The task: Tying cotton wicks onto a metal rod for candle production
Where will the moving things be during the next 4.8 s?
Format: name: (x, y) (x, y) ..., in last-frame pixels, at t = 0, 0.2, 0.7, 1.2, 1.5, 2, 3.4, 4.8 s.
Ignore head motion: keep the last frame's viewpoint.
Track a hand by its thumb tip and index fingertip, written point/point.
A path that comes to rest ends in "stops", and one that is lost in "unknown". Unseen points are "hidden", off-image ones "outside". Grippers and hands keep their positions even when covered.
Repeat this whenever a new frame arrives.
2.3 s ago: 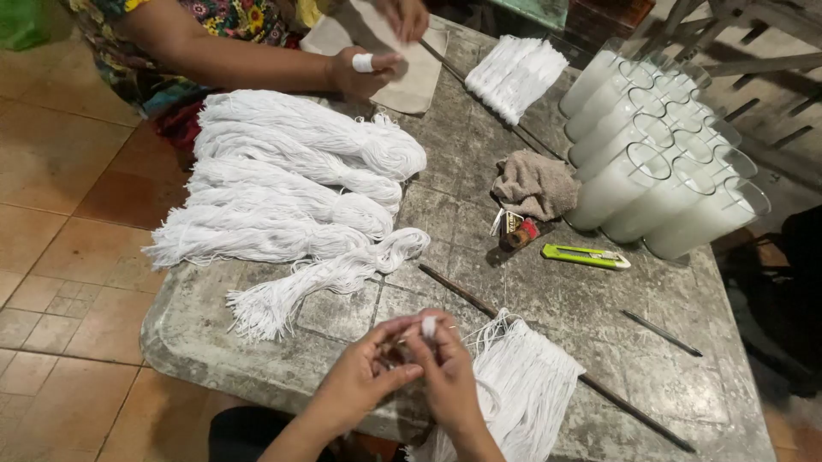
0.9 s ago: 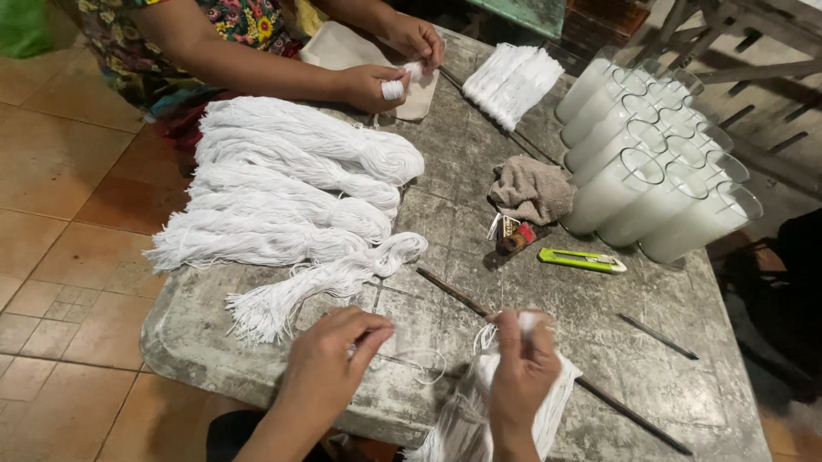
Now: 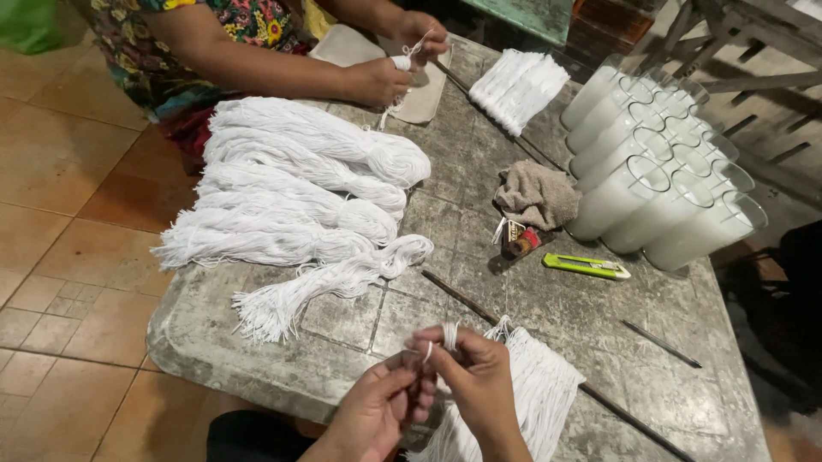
metal rod hung with white wicks: (547, 363) (547, 363) (547, 363) (547, 363) (547, 363) (547, 363) (547, 363) (574, 358)
bunch of knotted wick loops: (450, 339) (461, 345) (475, 336) (462, 346) (459, 340) (447, 349) (453, 348) outside
left hand: (418, 369)/(424, 366) (429, 355)/(435, 350) (455, 400)/(445, 403) (433, 345)/(447, 345) (437, 352)/(440, 336) (411, 330)/(417, 340) (428, 347)/(422, 350) (509, 331)/(515, 326)
right hand: (422, 348)/(418, 336) (439, 359)/(436, 352) (450, 344)/(454, 341) (445, 355)/(447, 351) (451, 341)/(452, 352) (436, 345)/(450, 365) (435, 353)/(441, 360) outside

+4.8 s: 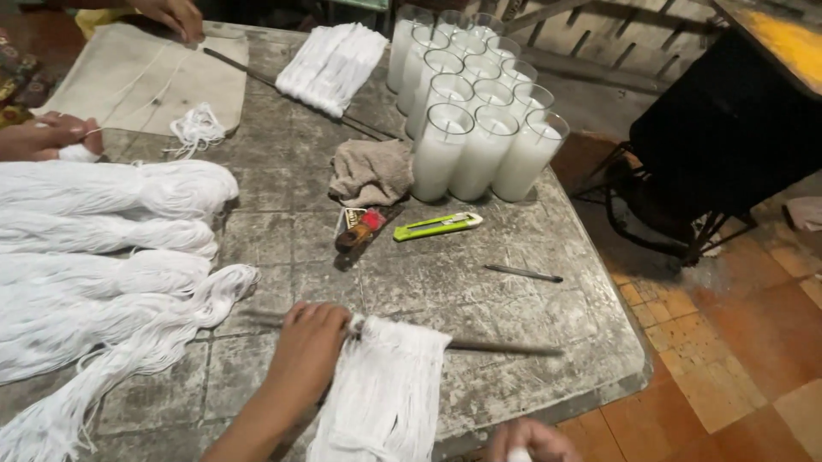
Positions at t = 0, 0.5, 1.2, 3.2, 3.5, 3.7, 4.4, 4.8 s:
metal rod hung with white wicks: (405, 338) (300, 386) (306, 384) (418, 311) stops
small bundle of white cotton strings: (135, 357) (135, 357) (135, 357) (135, 357) (124, 359) (100, 374) (69, 406) (28, 425)
bunch of knotted wick loops: (519, 454) (446, 393) (446, 388) hidden hidden hidden hidden hidden
left hand: (342, 334)/(349, 325) (198, 414)/(189, 396) (202, 408)/(199, 394) (350, 302)/(372, 282) (199, 312)/(193, 282) (176, 346)/(176, 324) (134, 411)/(135, 392) (145, 426)/(151, 410)
right hand: (544, 450)/(511, 458) (479, 344)/(480, 347) (486, 345)/(471, 335) unknown

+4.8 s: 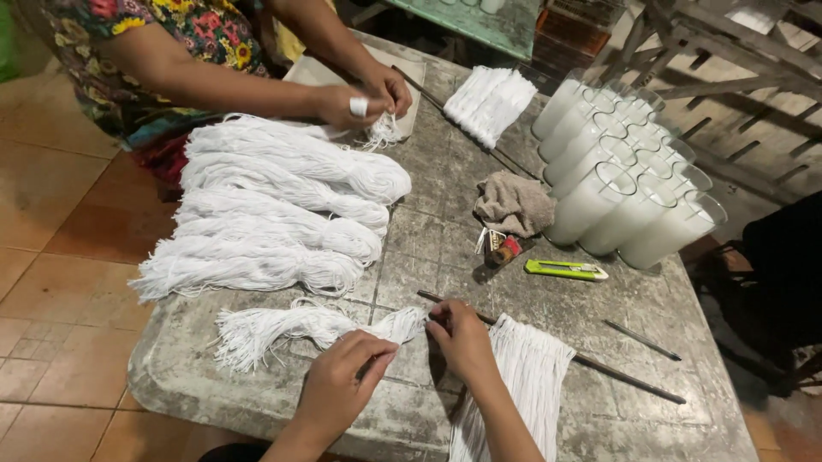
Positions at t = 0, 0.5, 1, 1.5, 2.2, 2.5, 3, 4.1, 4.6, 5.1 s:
small bundle of white cotton strings: (319, 327) (328, 327) (327, 326) (329, 324) (326, 323) (331, 323) (374, 323) (310, 308) stops
single white cotton wick: hidden hidden hidden hidden hidden hidden hidden (459, 343) (432, 347) (369, 360)
left hand: (391, 358)/(396, 347) (403, 350)/(407, 335) (420, 339)/(415, 333) (391, 335)/(393, 339) (399, 337)/(400, 343) (392, 332)/(409, 344) (379, 354)/(394, 300) (388, 377)/(382, 368) (366, 364)/(367, 380) (331, 375)/(328, 375)
right hand: (430, 324)/(435, 314) (429, 334)/(436, 333) (425, 336)/(427, 346) (426, 336)/(432, 321) (404, 343)/(408, 334) (428, 347)/(427, 343) (464, 359)/(458, 364) (560, 359)/(558, 359) (530, 331)/(529, 334) (379, 365)/(386, 353)

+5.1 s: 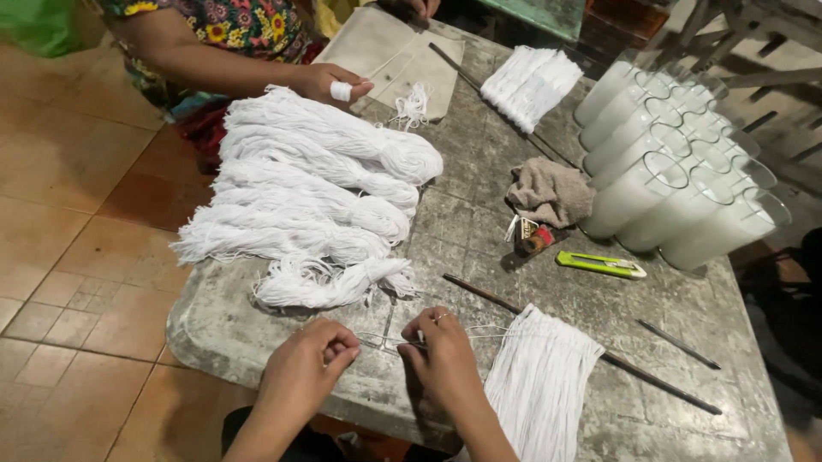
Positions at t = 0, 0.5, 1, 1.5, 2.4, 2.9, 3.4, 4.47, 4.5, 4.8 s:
single white cotton wick: (392, 341) (405, 346) (425, 349) (425, 341) (502, 324) (416, 332) (412, 342) (446, 350) (448, 346) (460, 348)
left hand: (354, 353)/(351, 352) (369, 339)/(369, 345) (417, 361)/(423, 340) (418, 354)/(422, 335) (416, 342)/(422, 369) (353, 300)/(355, 286) (384, 319)/(389, 308) (450, 349)/(453, 325) (450, 348)/(455, 322) (472, 367)/(463, 352)
right hand: (402, 347)/(409, 336) (438, 330)/(446, 327) (429, 355)/(432, 343) (419, 359)/(428, 336) (564, 311)/(583, 301) (482, 367)/(483, 364) (442, 355)/(448, 327) (457, 349)/(459, 345) (460, 346)/(461, 343) (465, 349)/(466, 336)

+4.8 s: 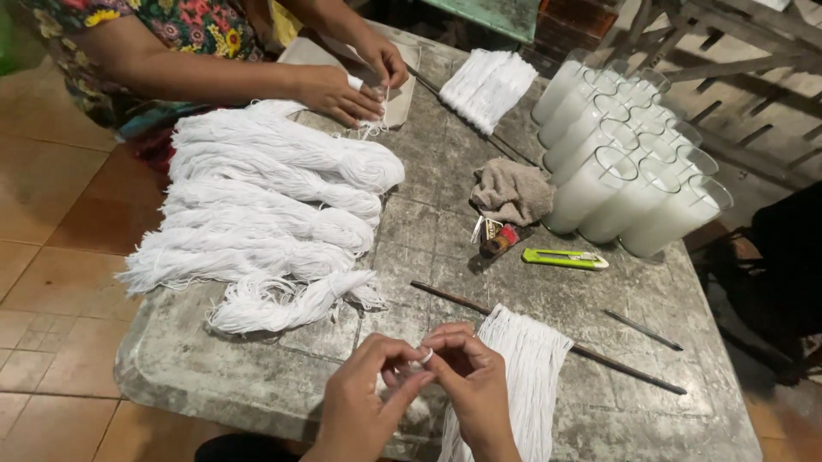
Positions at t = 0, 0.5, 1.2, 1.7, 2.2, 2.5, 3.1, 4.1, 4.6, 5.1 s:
single white cotton wick: (419, 359) (416, 361) (408, 368) (405, 361) (403, 373) (412, 377) (403, 393) (394, 383) (378, 382) (387, 374)
left hand: (430, 377)/(420, 363) (410, 361)/(411, 346) (401, 351)/(403, 359) (397, 348)/(398, 358) (387, 339)/(392, 348) (403, 357)/(396, 371) (388, 363)/(380, 365) (207, 374)/(198, 363) unknown
right hand: (425, 359)/(426, 346) (423, 367)/(425, 364) (417, 359)/(423, 372) (413, 367)/(409, 362) (420, 362)/(418, 370) (422, 367)/(403, 347) (387, 367)/(386, 362) (410, 365)/(382, 348) (404, 352)/(375, 349) (426, 343)/(398, 353)

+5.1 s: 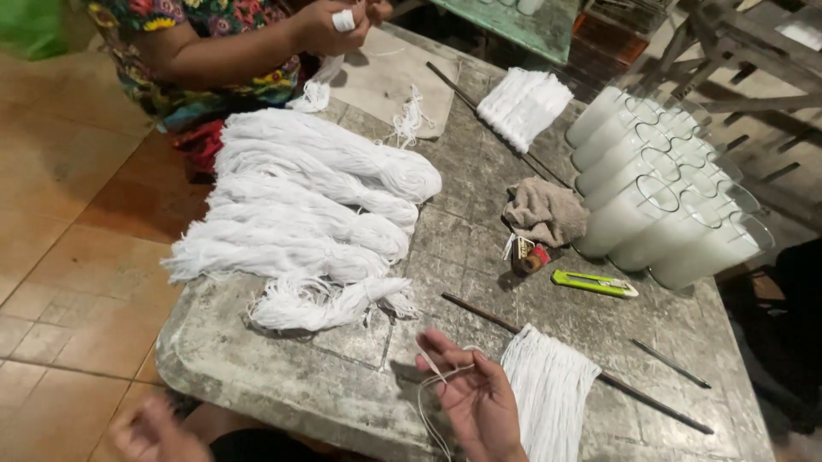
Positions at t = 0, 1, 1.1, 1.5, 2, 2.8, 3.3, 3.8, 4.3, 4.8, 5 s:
small bundle of white cotton strings: (331, 304) (331, 304) (331, 304) (341, 302) (347, 301) (348, 296) (357, 296) stops
single white cotton wick: (437, 381) (512, 374) (489, 368) (463, 323) (479, 323) outside (606, 349) (497, 341) (407, 344) (393, 345) (396, 357)
single white cotton wick: hidden hidden hidden hidden (438, 325) (480, 365) (487, 365) (399, 354) (360, 357) (351, 354) (360, 361)
left hand: (176, 388)/(176, 391) (410, 358)/(405, 370) (404, 323)/(403, 307) (397, 318)/(404, 296) (396, 315)/(403, 300) (400, 298)/(409, 275) (432, 382)/(449, 394) (341, 351)/(346, 341) (339, 361)/(337, 363) (334, 373)/(330, 363) (356, 370)/(348, 371)
right hand: (476, 354)/(450, 362) (544, 328)/(500, 331) (517, 324)/(477, 331) (435, 336)/(444, 323) (449, 329)/(452, 331) outside/(543, 458) (551, 344)/(559, 331) (455, 362)/(459, 346) (377, 360)/(388, 355) (358, 375)/(363, 352) (364, 377)/(365, 365)

